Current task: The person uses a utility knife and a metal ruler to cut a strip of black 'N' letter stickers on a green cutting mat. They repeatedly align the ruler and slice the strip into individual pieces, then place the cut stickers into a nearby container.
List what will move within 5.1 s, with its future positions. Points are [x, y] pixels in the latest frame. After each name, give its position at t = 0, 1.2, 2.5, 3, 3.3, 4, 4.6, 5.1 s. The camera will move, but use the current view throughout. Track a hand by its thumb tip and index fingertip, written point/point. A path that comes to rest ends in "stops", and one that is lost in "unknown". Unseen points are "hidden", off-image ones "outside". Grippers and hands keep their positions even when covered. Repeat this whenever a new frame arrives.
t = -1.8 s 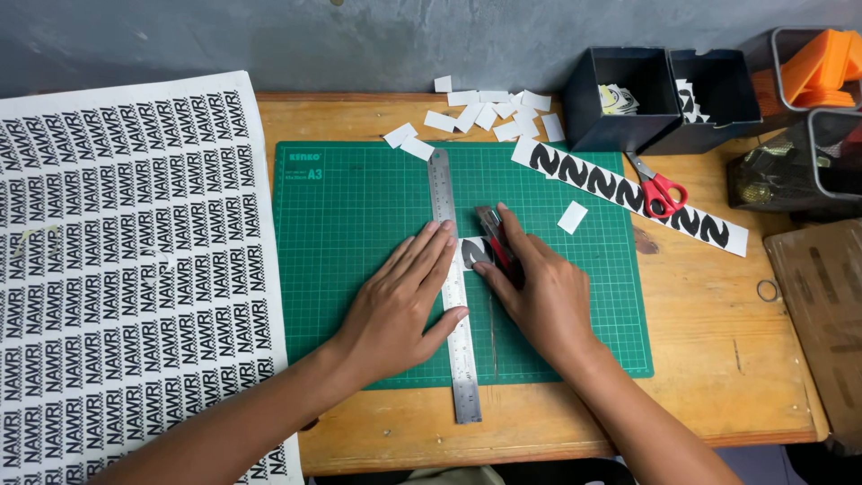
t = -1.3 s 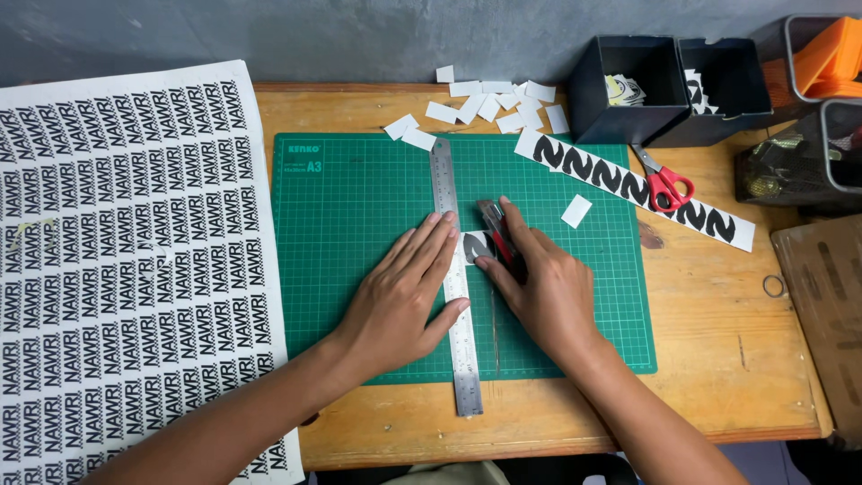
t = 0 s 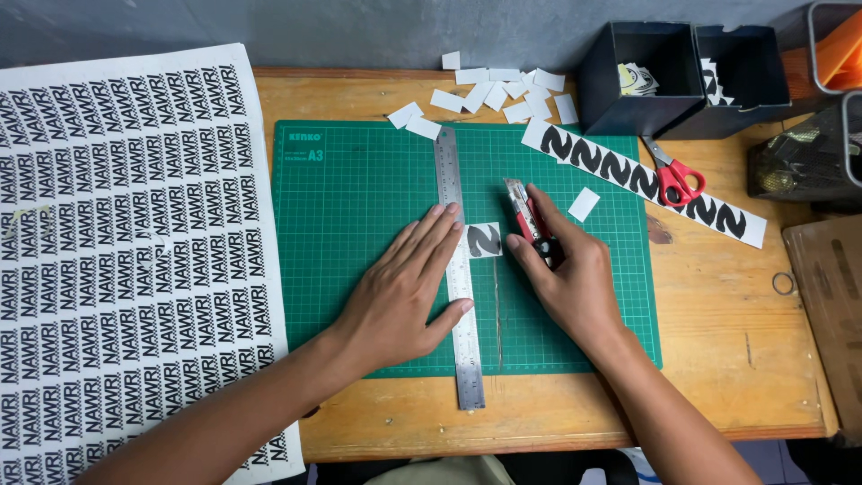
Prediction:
red utility knife: [528, 222] [547, 213] [544, 213] [543, 213] [544, 212] [492, 267] [472, 261] [477, 294]
left hand: [472, 303]/[461, 227] [473, 303]/[462, 241] [473, 306]/[463, 237] [475, 305]/[463, 236] [474, 305]/[462, 237] [473, 309]/[459, 247] [458, 310]/[455, 256] [466, 303]/[458, 249]
right hand: [512, 240]/[531, 188] [533, 236]/[553, 186] [531, 238]/[553, 188] [530, 238]/[553, 185] [531, 237]/[551, 185] [492, 295]/[493, 239] [488, 296]/[477, 233] [493, 338]/[488, 269]

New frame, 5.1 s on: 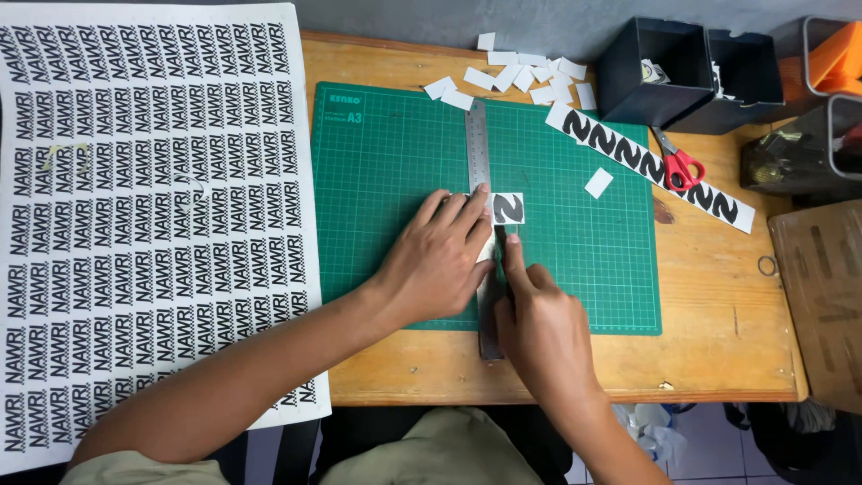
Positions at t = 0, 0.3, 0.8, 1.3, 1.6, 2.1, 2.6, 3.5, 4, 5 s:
red utility knife: [501, 259] [538, 275] [546, 260] [543, 258] [539, 260] [544, 263] [520, 259] [502, 250] [523, 264] [531, 246]
left hand: [493, 265]/[489, 214] [489, 265]/[492, 209] [487, 264]/[497, 206] [488, 263]/[498, 204] [488, 263]/[499, 203] [488, 264]/[497, 205] [487, 264]/[496, 205] [485, 265]/[496, 208] [490, 265]/[499, 206] [493, 260]/[506, 201]
right hand: [513, 300]/[513, 236] [538, 302]/[542, 256] [545, 280]/[541, 226] [544, 273]/[528, 226] [543, 273]/[524, 231] [549, 292]/[542, 229] [526, 281]/[526, 241] [527, 289]/[520, 235] [524, 290]/[532, 246] [537, 260]/[522, 214]

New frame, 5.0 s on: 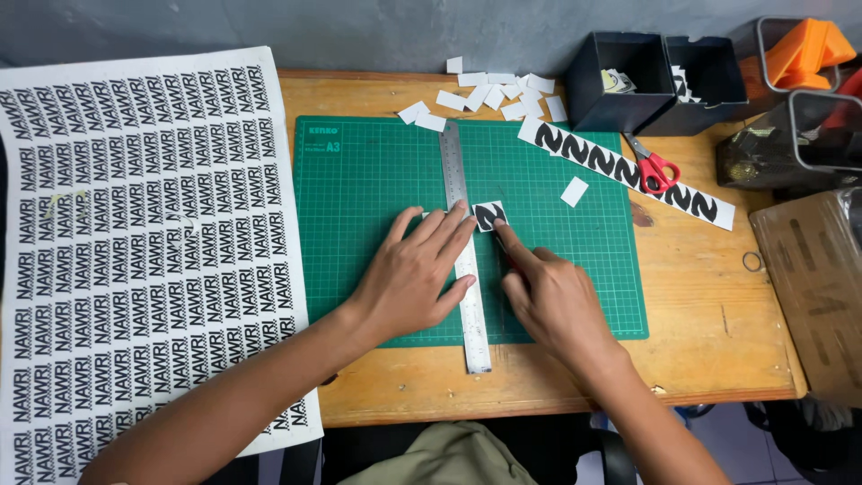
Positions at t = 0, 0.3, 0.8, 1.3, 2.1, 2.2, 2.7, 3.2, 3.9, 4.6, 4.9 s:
red utility knife: [509, 261] [526, 247] [627, 216] [666, 144] [632, 167] [613, 175] [474, 193] [477, 181] [486, 189] [481, 215] [483, 217]
metal ruler: [463, 247] [457, 232] [457, 232] [457, 232] [457, 232] [457, 232] [454, 240] [427, 247] [436, 257] [435, 266] [425, 265]
black N letter sticker: [489, 216] [508, 191] [626, 137] [712, 61] hidden hidden hidden hidden hidden hidden hidden
black N letter sticker: hidden [430, 201] [430, 201] [430, 201] [430, 201] [430, 201] [430, 201] [435, 216] [445, 229] [446, 248] [443, 250]
left hand: [471, 278]/[478, 221] [485, 268]/[511, 200] [563, 237]/[628, 161] [641, 163]/[707, 73] [555, 190]/[607, 116] [504, 224]/[537, 159] [464, 281]/[454, 206] [437, 285]/[426, 211] [459, 302]/[442, 225] [455, 310]/[441, 228] [440, 311]/[431, 229]
right hand: [515, 274]/[498, 230] [532, 260]/[513, 207] [625, 212]/[623, 154] [690, 135]/[695, 85] [623, 187]/[641, 124] [609, 194]/[614, 142] [465, 224]/[475, 163] [456, 210]/[482, 153] [458, 215]/[487, 149] [451, 239]/[472, 180] [458, 238]/[468, 191]

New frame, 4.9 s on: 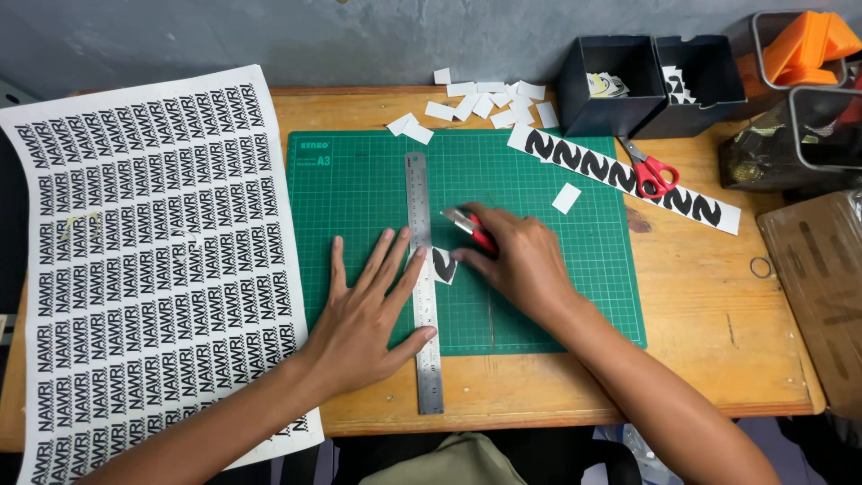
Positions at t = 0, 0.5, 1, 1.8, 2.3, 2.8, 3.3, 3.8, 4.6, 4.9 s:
red utility knife: [478, 234] [465, 259] [477, 242] [492, 232] [481, 239] [484, 231] [481, 244] [480, 250] [481, 248] [502, 219]
metal ruler: [423, 282] [421, 281] [426, 268] [415, 247] [404, 239] [406, 231] [406, 225] [408, 214] [409, 210] [412, 206]
black N letter sticker: [442, 265] [437, 257] [449, 237] [455, 235] [450, 233] [449, 227] stops
left hand: [436, 328]/[425, 250] [432, 328]/[423, 250] [443, 306]/[431, 232] [442, 293]/[428, 222] [439, 291]/[426, 214] [447, 281]/[423, 205] [448, 282]/[425, 203] [452, 273]/[423, 197] [452, 281]/[430, 208] [453, 281]/[431, 207]
right hand: [454, 256]/[463, 209] [449, 271]/[452, 249] [463, 247]/[457, 228] [480, 240]/[481, 222] [476, 247]/[465, 217] [473, 240]/[463, 204] [469, 244]/[463, 208] [468, 250]/[466, 211] [469, 250]/[465, 209] [481, 242]/[494, 183]

